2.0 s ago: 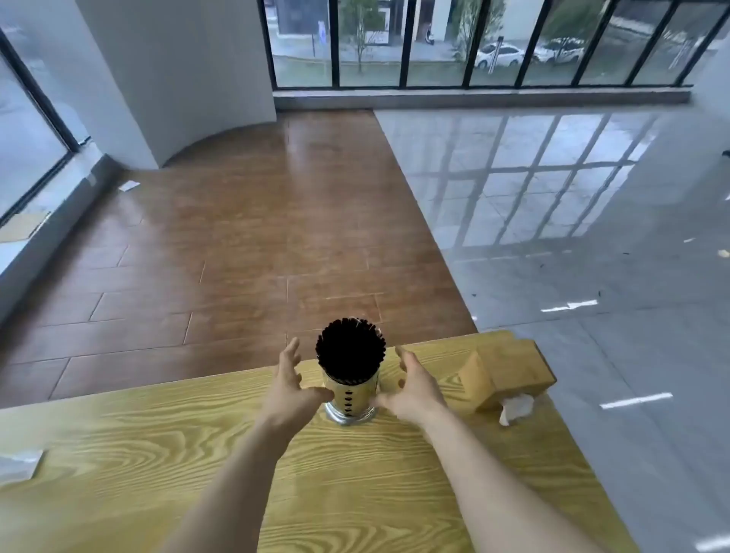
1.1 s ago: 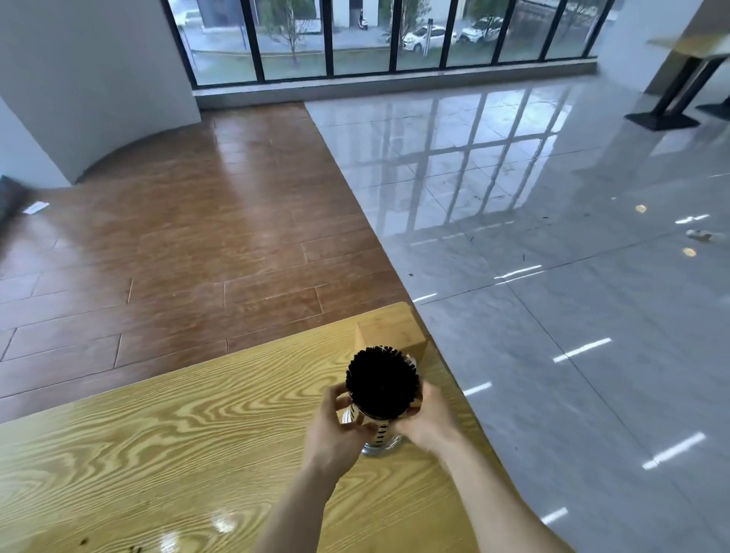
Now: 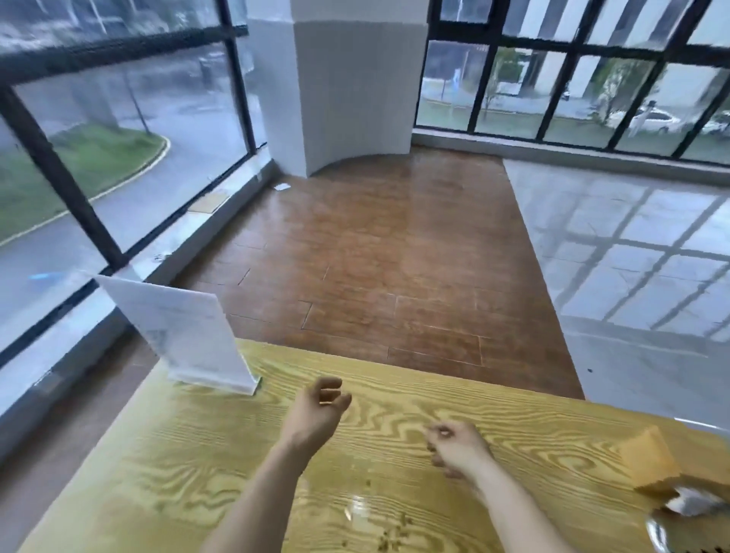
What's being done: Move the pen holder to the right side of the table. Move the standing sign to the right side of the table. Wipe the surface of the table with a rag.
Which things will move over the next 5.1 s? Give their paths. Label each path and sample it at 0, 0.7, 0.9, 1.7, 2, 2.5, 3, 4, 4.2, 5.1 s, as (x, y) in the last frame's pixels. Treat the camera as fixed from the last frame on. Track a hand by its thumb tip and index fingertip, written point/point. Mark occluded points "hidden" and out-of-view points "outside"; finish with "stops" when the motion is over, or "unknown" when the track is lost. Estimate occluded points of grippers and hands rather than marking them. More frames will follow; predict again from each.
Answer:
white acrylic standing sign: (188, 334) (172, 326) (185, 331) (610, 507) outside outside outside stops
black rag: hidden hidden hidden hidden hidden outside outside outside outside (395, 538)
left hand: (350, 396)/(345, 386) (135, 330)/(125, 295) (140, 338)/(134, 298) (609, 540)/(594, 465) outside outside outside (290, 540)/(272, 487) (288, 529)/(274, 480) (295, 526)/(279, 479)
right hand: (422, 435)/(422, 435) (211, 348)/(222, 327) (212, 350)/(236, 327) outside outside outside outside outside outside (356, 513)/(386, 482)

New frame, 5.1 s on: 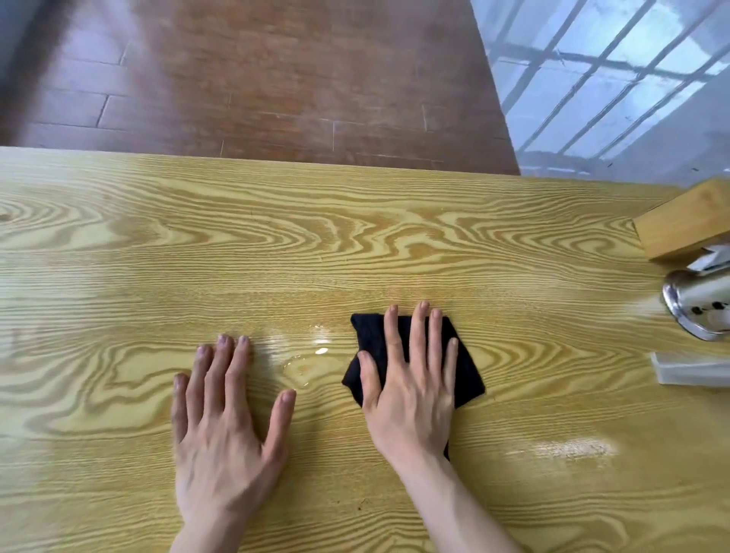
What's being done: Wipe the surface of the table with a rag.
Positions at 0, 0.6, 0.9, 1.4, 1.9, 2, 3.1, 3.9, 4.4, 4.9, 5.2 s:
black rag: (413, 365) (427, 349) (387, 321) (311, 370) (391, 408) (425, 405) (328, 438) outside outside outside outside
left hand: (287, 390)/(242, 339) (284, 392)/(244, 339) (282, 391)/(241, 338) (262, 395)/(222, 341) (277, 400)/(237, 343) (276, 401)/(236, 345) (274, 406)/(239, 349) outside/(345, 519) outside/(587, 508) outside/(195, 461) (191, 478)/(160, 412)
right hand: (368, 352)/(400, 309) (399, 320)/(414, 288) (356, 293)/(368, 262) (251, 385)/(254, 328) (342, 412)/(350, 355) (372, 402)/(387, 347) (270, 451)/(281, 379) outside/(472, 509) (675, 529)/(660, 443) outside/(383, 489) (307, 524)/(372, 449)

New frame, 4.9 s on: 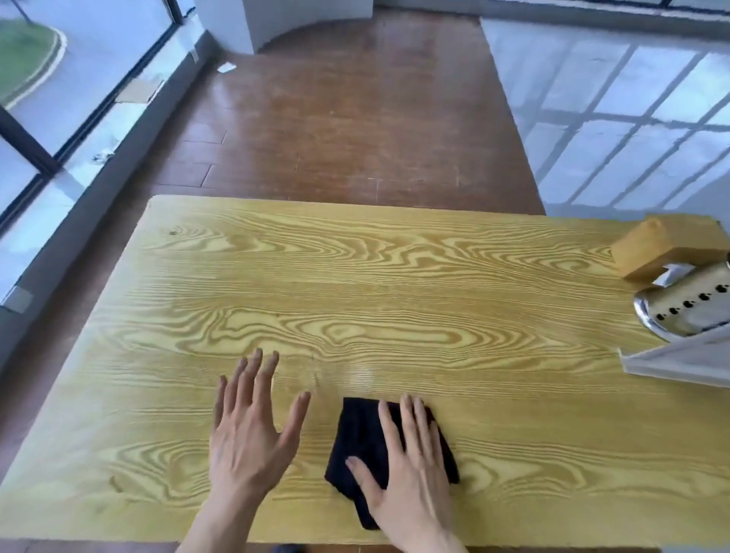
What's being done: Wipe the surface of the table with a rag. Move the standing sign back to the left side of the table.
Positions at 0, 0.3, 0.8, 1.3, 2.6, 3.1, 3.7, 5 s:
white acrylic standing sign: (687, 360) (687, 360) (687, 360) (687, 360) (687, 360) (679, 350) (495, 264) (213, 206)
black rag: (386, 454) (363, 428) (302, 347) (313, 389) (387, 404) (387, 404) (387, 404) hidden
left hand: (304, 394)/(275, 353) (268, 376)/(252, 341) (256, 372)/(247, 339) (268, 377)/(250, 342) (671, 336)/(626, 311) outside (491, 297)/(446, 242) (84, 185)/(76, 155)
right hand: (350, 456)/(384, 401) (333, 421)/(379, 383) (277, 335)/(313, 306) (277, 396)/(297, 352) outside outside (605, 267)/(592, 250) (201, 190)/(209, 168)

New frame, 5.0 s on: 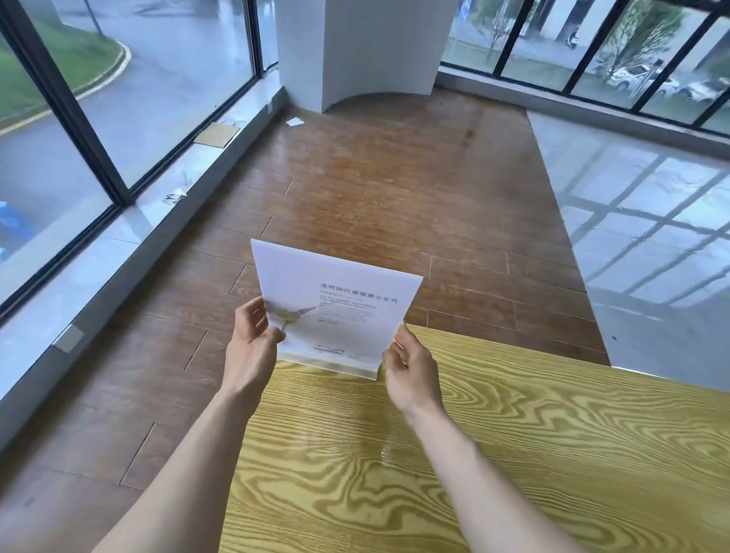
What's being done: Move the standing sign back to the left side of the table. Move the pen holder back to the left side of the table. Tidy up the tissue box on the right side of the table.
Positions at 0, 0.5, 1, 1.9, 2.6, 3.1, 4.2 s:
metal holder with black sticks: outside outside outside outside (670, 403) stops
white acrylic standing sign: (328, 310) (314, 338) (314, 338) (314, 338) (314, 338) (314, 338) hidden
left hand: (280, 339)/(273, 301) (354, 394)/(338, 374) (728, 536)/(718, 527) outside (714, 448)/(684, 389) (676, 454)/(633, 411) outside
right hand: (390, 354)/(390, 323) (464, 426)/(469, 398) outside outside (717, 435)/(717, 402) outside/(724, 433) outside

